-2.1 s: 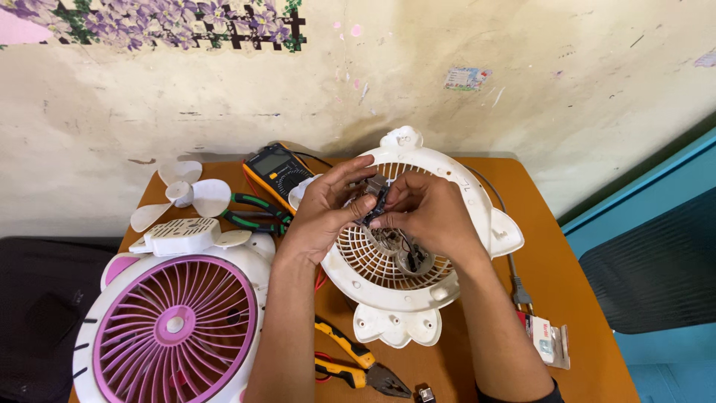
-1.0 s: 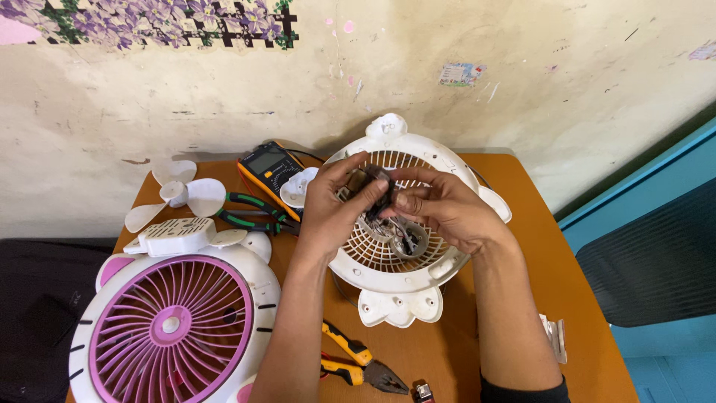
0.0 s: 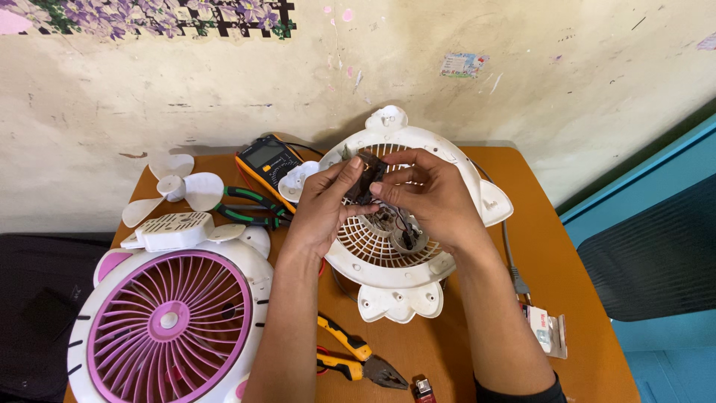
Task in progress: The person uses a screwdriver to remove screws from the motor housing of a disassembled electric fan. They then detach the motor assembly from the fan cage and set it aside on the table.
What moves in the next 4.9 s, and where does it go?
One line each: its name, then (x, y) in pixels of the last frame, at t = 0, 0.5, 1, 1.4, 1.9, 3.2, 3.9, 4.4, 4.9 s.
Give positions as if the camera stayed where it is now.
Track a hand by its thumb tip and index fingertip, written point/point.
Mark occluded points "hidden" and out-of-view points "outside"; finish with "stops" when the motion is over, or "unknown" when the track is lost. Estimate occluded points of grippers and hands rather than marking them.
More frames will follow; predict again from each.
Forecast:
fan motor with tan coil: (365, 179) (364, 179) (362, 182) (362, 184) (369, 185) (399, 197) (402, 190) (405, 193) (411, 191)
left hand: (353, 162)/(373, 163) (352, 160)/(373, 164) (380, 212)/(383, 176) (376, 206)/(382, 173) (373, 198)/(369, 168) (379, 215)/(397, 143) (380, 217)/(384, 144) (373, 218)/(377, 194) (369, 227)/(380, 201)
right hand: (378, 191)/(383, 164) (375, 188)/(380, 161) (373, 193)/(388, 172) (380, 188)/(388, 173) (402, 163)/(398, 171) (416, 183)/(403, 174) (414, 191)/(416, 169) (412, 193)/(418, 169) (419, 190)/(420, 169)

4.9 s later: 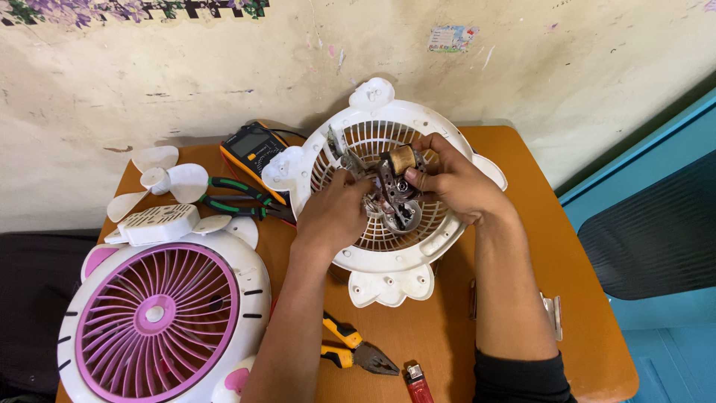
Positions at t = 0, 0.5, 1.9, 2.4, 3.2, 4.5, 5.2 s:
fan motor with tan coil: (398, 175) (395, 175) (382, 194) (376, 194) (374, 198) (368, 186) (366, 191)
white plastic fan cage: (383, 187) (381, 188) (375, 191) (374, 192) (373, 195) (361, 194) (359, 192)
left hand: (358, 214)/(368, 187) (375, 202)/(367, 204) (355, 212)/(345, 191) (348, 223)/(349, 199) (364, 193)/(366, 185) (345, 215)/(338, 209) (336, 201)/(352, 185)
right hand: (407, 174)/(407, 151) (405, 173)/(403, 151) (388, 191)/(389, 164) (385, 194)/(389, 168) (376, 195)/(374, 172) (380, 184)/(373, 159) (376, 188)/(366, 163)

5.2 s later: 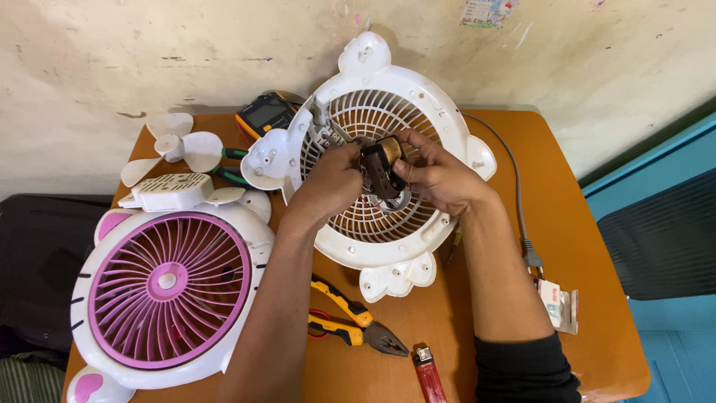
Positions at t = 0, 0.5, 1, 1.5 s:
fan motor with tan coil: (383, 167) (379, 165) (362, 161) (362, 163)
white plastic fan cage: (376, 168) (372, 165) (354, 165) (355, 165)
left hand: (351, 176)/(369, 160) (356, 171)/(345, 150) (347, 188)/(328, 157) (349, 189)/(344, 194)
right hand: (394, 164)/(384, 137) (383, 166)/(382, 140) (365, 164)/(367, 133) (366, 168)/(368, 136)

